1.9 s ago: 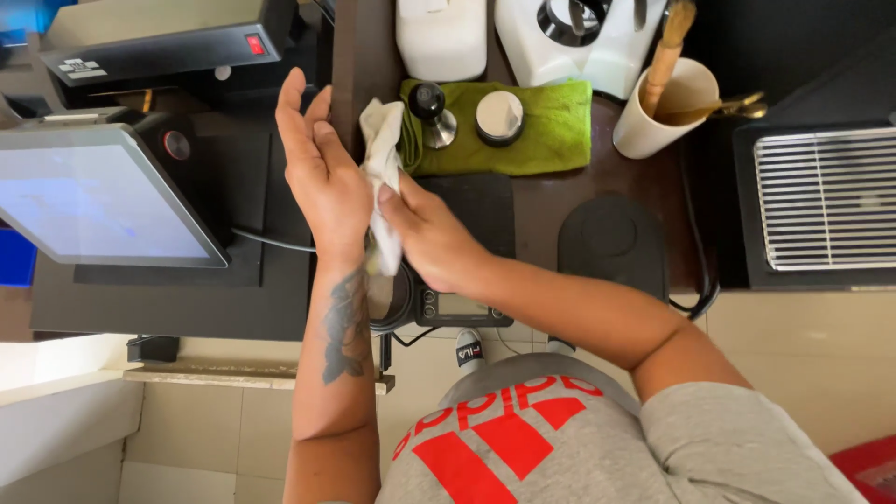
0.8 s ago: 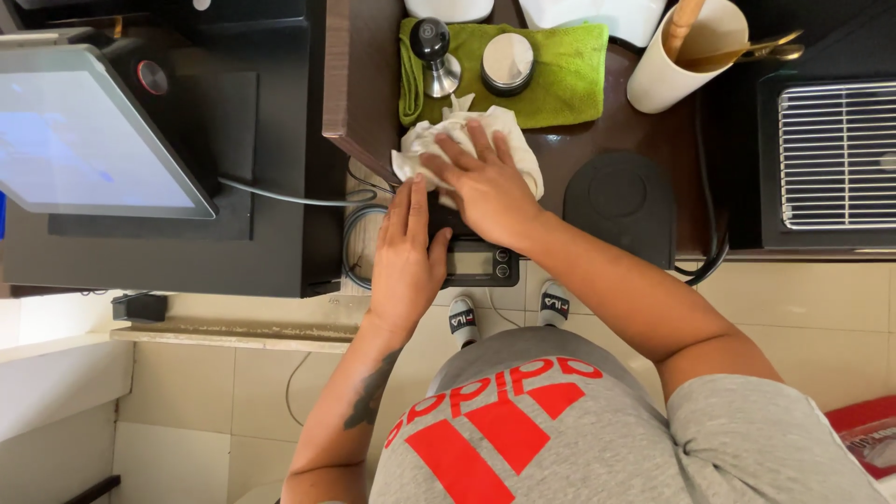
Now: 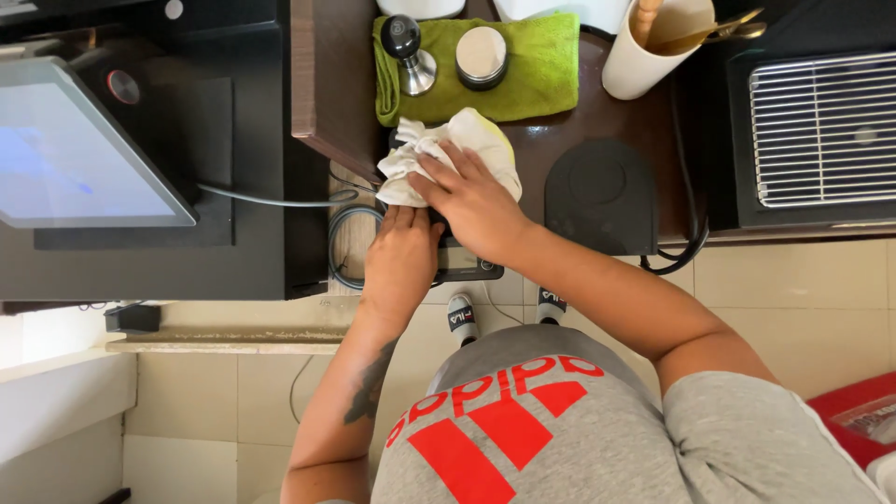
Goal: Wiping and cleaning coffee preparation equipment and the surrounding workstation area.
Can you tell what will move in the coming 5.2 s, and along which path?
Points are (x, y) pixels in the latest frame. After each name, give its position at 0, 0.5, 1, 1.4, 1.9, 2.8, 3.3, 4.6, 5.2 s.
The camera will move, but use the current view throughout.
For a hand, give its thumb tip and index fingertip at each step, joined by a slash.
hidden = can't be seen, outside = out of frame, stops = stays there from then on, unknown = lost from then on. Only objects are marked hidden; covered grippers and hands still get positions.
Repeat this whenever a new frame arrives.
white cleaning cloth: (451, 154) (455, 159) (494, 45) (473, 47) (467, 54) (500, 99) (489, 59) (437, 177) (352, 198)
black-handled steel tamper: (409, 55) (409, 55) (409, 55) (409, 55) (409, 55) (409, 55) (409, 55) (311, 125) (322, 162)
left hand: (440, 229)/(419, 197) (438, 229)/(424, 214) (465, 156)/(435, 104) (461, 161)/(432, 121) (455, 161)/(431, 129) (458, 168)/(433, 136) (454, 171)/(429, 139) (367, 109)/(327, 79) (441, 179)/(399, 138)
right hand: (456, 202)/(417, 168) (476, 214)/(431, 185) (469, 84)/(445, 37) (466, 87)/(444, 51) (460, 84)/(438, 33) (499, 138)/(477, 97) (468, 96)/(459, 47) (450, 218)/(423, 194) (385, 213)/(373, 174)

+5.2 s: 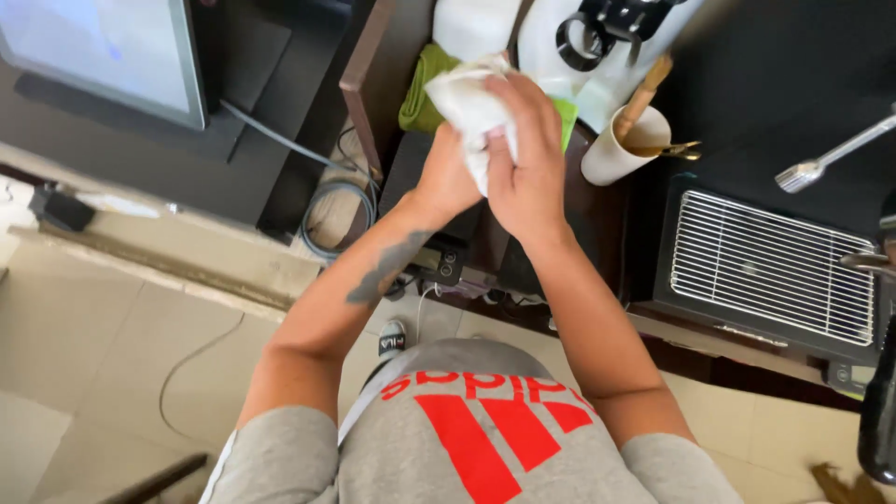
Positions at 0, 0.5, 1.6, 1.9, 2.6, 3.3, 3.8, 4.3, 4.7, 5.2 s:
white cleaning cloth: (473, 109) (471, 150) (529, 90) (490, 100) (415, 168) (400, 135) (443, 127) (402, 93) (413, 131) (448, 155)
black-handled steel tamper: (459, 62) (492, 96) (490, 84) (391, 173) stops
left hand: (509, 149)/(498, 93) (497, 141)/(477, 71) (474, 109)/(458, 40) (462, 121)/(448, 73) (411, 248)/(397, 211) (401, 199)/(376, 144) (415, 202)/(386, 151) (405, 193)/(382, 143) (411, 195)/(385, 146) (428, 167)/(419, 84)
right hand: (495, 137)/(503, 98) (493, 187)/(496, 132) (536, 77)/(546, 53) (487, 119)/(507, 73) (427, 196)/(418, 146) (418, 161)/(395, 144) (465, 134)/(463, 127) (434, 135)/(435, 119) (429, 149)/(422, 123) (437, 129)/(435, 105)

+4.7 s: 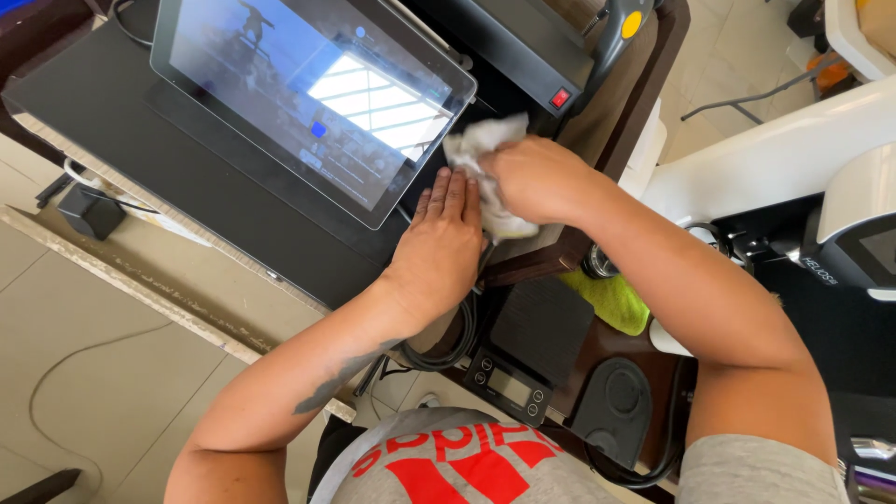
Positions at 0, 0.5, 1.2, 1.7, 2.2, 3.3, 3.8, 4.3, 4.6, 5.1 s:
white cleaning cloth: (487, 168) (554, 222) (513, 254) (505, 229) (508, 233) (531, 254) (641, 283) (590, 282) (596, 278) (585, 263)
folded green towel: (612, 297) (612, 297) (612, 297) (612, 297) (612, 297) (612, 297) (612, 297) (612, 297) (642, 242) (659, 236)
left hand: (477, 237)/(466, 180) (520, 223)/(546, 142) (487, 325)/(491, 278) (479, 304)/(481, 275) (476, 304)/(478, 275) (473, 302)/(467, 264) (474, 295)/(475, 263) (542, 275)/(560, 254) (578, 256)/(604, 230) (567, 222)/(623, 202)
right hand: (501, 192)/(497, 163) (557, 195)/(554, 167) (508, 289)/(519, 251) (520, 276)/(507, 244) (513, 274)/(511, 245) (530, 295)/(536, 263) (633, 303)/(650, 275) (587, 311)/(601, 286) (581, 301)/(595, 280) (563, 286)/(576, 255)

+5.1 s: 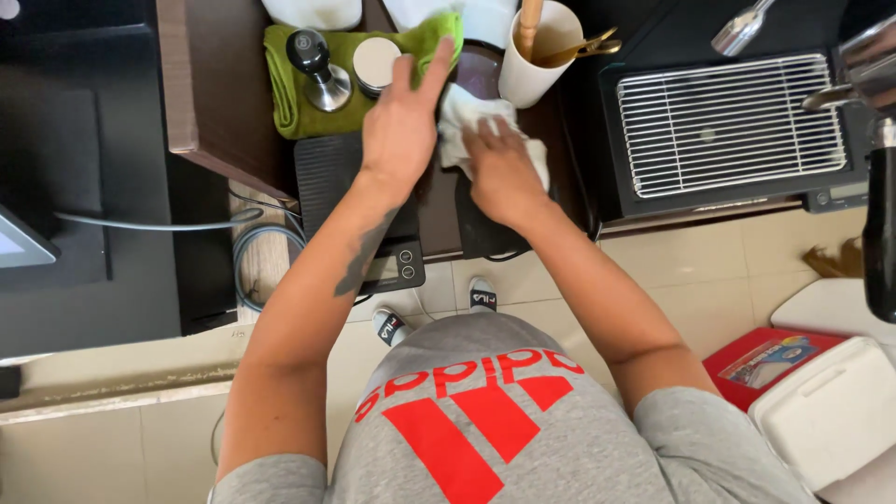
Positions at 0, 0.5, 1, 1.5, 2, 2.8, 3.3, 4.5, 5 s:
white cleaning cloth: (479, 129) (476, 110) (466, 143) (511, 129) (501, 115) (519, 73) (506, 99) (489, 153) (474, 190)
folded green towel: (361, 87) (350, 76) (355, 91) (340, 103) stops
white cup with brush and gold spoons: (540, 53) (540, 53) (540, 53) (523, 39) (489, 24) (450, 42) (451, 39) (520, 97) (520, 97)
left hand: (416, 110)/(443, 45) (406, 107)/(410, 59) (418, 120)/(426, 68) (510, 89)/(460, 2) (493, 80)/outside (465, 101)/(413, 14) (469, 90)/(424, 6) (454, 255)/(444, 210) (466, 296)/(471, 255)
right hand: (476, 166)/(466, 129) (444, 126)/(443, 83) (461, 153)/(449, 138) (521, 155)/(522, 116) (500, 142)/(499, 104) (508, 96)/(510, 58) (496, 120)/(492, 91) (501, 190)/(488, 155) (485, 228)/(471, 192)

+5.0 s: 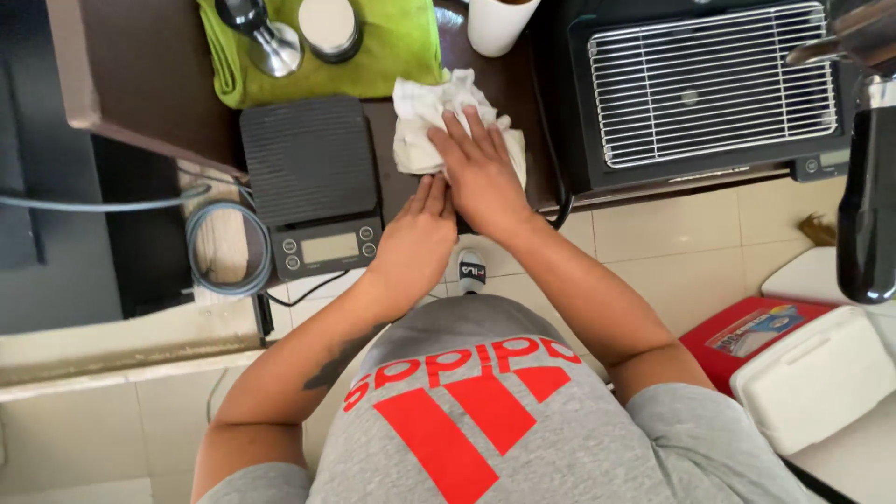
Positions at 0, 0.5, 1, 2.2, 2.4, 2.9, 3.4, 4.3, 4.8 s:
white cleaning cloth: (445, 126) (411, 133) (417, 116) (376, 179) (319, 209) (359, 135) (453, 122) (466, 115) (440, 100)
left hand: (436, 237)/(442, 196) (425, 244)/(420, 207) (330, 184)/(318, 148) (297, 238)/(267, 204) (291, 235)/(260, 197) (292, 228)/(270, 194) (289, 231)/(268, 199) (426, 239)/(395, 179) (431, 217)/(440, 171)
right hand: (457, 168)/(442, 128) (431, 154)/(408, 130) (442, 140)/(414, 112) (398, 197)/(385, 163) (344, 245)/(317, 213) (390, 141)/(380, 102) (459, 126)/(461, 96) (459, 128)/(492, 90) (449, 117)/(450, 80)

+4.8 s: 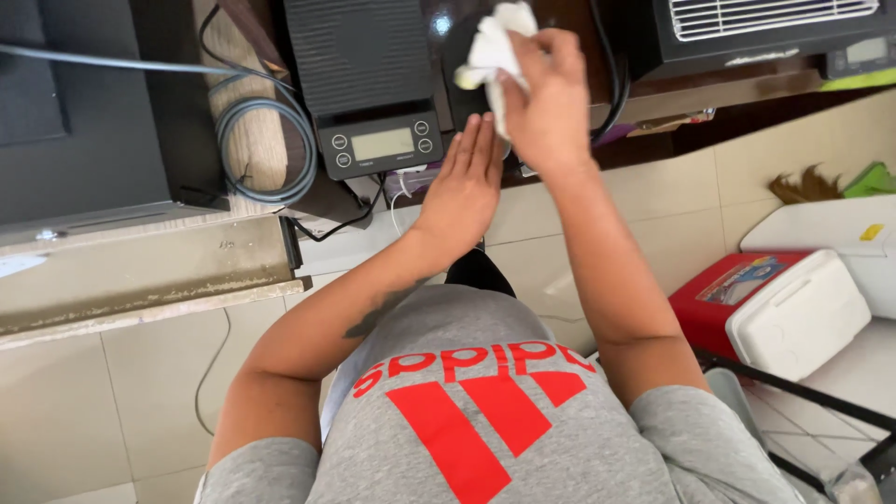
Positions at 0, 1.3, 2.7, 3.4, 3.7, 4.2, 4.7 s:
white cleaning cloth: (498, 56) (576, 105) (508, 31) (531, 27) (597, 51) (576, 67) (501, 48)
left hand: (481, 182)/(492, 133) (469, 199)/(457, 149) (494, 114)/(485, 68) (503, 104)/(482, 46) (468, 79)/(476, 37) (455, 98)/(446, 46) (503, 113)/(483, 46)
right hand: (506, 74)/(510, 34) (612, 122)/(595, 75) (486, 39)/outside (531, 60)/(527, 8) (581, 97)/(596, 53) (575, 116)/(576, 74) (471, 119)/(463, 61)

